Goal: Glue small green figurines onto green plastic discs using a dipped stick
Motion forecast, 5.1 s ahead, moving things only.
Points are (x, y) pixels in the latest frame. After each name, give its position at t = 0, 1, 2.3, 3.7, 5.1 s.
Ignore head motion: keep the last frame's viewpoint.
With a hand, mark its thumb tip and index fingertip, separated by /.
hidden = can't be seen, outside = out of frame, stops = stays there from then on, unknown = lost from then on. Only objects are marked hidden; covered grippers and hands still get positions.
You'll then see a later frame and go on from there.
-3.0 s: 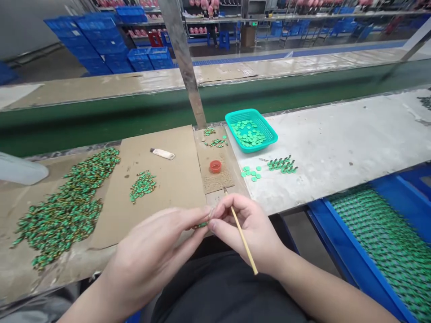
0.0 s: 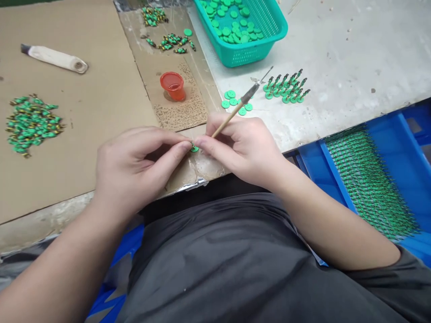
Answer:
wooden glue stick with needle tip: (235, 111) (217, 115) (205, 106) (250, 129) (339, 151)
green plastic disc: (195, 149) hidden hidden (168, 177) hidden
small green and gold figurine: (193, 144) hidden hidden (129, 157) hidden
left hand: (189, 143)/(191, 148) (187, 143)/(192, 149) (187, 148)/(192, 146) (123, 126)/(122, 158) (269, 50)/(257, 69)
right hand: (196, 135)/(205, 151) (179, 139)/(185, 148) (177, 132)/(187, 147) (213, 137)/(226, 159) (323, 150)/(313, 168)

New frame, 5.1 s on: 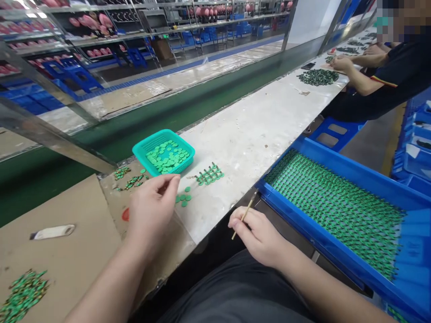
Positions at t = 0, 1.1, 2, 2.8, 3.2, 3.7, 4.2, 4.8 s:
wooden glue stick with needle tip: (245, 214) (183, 240) (125, 200) (129, 203) (139, 206) (138, 207) (158, 233) (146, 245)
green plastic disc: hidden (149, 259) (137, 257) stops
left hand: (180, 180)/(184, 183) (141, 266)/(150, 260) (150, 284)/(152, 265) (152, 285)/(154, 264) (152, 285)/(155, 263) (148, 287)/(156, 266) (159, 294)/(166, 276) (163, 298)/(165, 271)
right hand: (231, 220)/(235, 234) (180, 236)/(158, 243) (110, 217)/(123, 223) (114, 222)/(128, 225) (124, 220)/(138, 226) (123, 222)/(136, 228) (144, 244)/(145, 247) (138, 254)/(139, 264)

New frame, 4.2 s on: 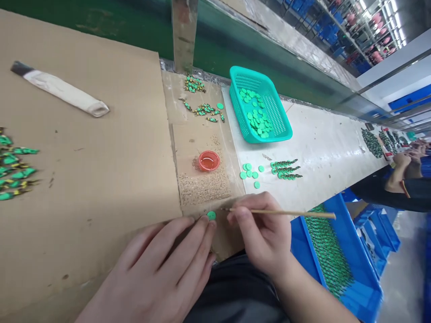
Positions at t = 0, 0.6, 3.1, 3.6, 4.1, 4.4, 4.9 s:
wooden glue stick with needle tip: (278, 213) (288, 228) (283, 235) (281, 243) (294, 143) (246, 137) (245, 140)
right hand: (234, 206)/(236, 212) (230, 218)/(234, 233) (223, 221)/(227, 236) (225, 223)/(224, 235) (230, 154)/(239, 174) (206, 142)/(217, 164) (203, 144)/(215, 167)

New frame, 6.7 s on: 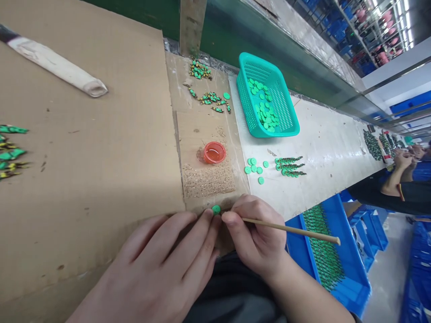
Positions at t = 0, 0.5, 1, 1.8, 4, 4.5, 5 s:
wooden glue stick with needle tip: (281, 227) (286, 222) (283, 220) (311, 137) (299, 214) (289, 232) (243, 264)
left hand: (205, 266)/(216, 237) (206, 264)/(217, 238) (202, 265)/(217, 238) (206, 262)/(219, 237) (200, 258)/(218, 231) (212, 252)/(217, 244) unknown
right hand: (226, 215)/(229, 235) (231, 212)/(235, 228) (228, 212)/(233, 229) (234, 146)/(243, 169) (241, 207)/(244, 222) (247, 218)/(239, 221) (216, 245)/(215, 249)

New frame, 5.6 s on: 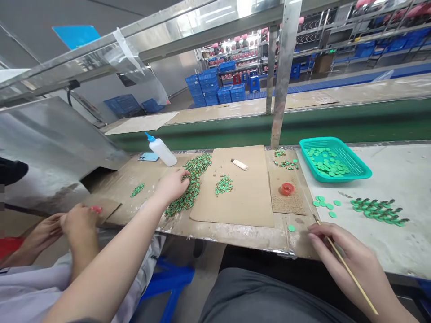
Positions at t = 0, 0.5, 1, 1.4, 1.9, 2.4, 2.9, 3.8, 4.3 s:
wooden glue stick with needle tip: (344, 263) (352, 269) (355, 277) (335, 261) (353, 261) (346, 265) (341, 209) (333, 214) (323, 212)
small green and gold figurine: hidden (184, 171) (206, 182) (235, 197) (302, 231) (297, 230) (294, 217) (298, 220) hidden
left hand: (196, 181)/(191, 176) (198, 175)/(194, 170) (216, 172)/(212, 167) (249, 213)/(251, 214) (286, 232)/(290, 230) (299, 225)/(294, 228) (291, 214)/(292, 218) (294, 221)/(298, 222) (298, 220)/(296, 223)
right hand: (312, 235)/(309, 235) (316, 240)/(312, 240) (320, 246)/(317, 247) (297, 236)/(293, 237) (300, 237)/(307, 246) (316, 236)/(308, 229) (335, 211)/(336, 204) (320, 217)/(316, 222) (308, 215)/(301, 218)

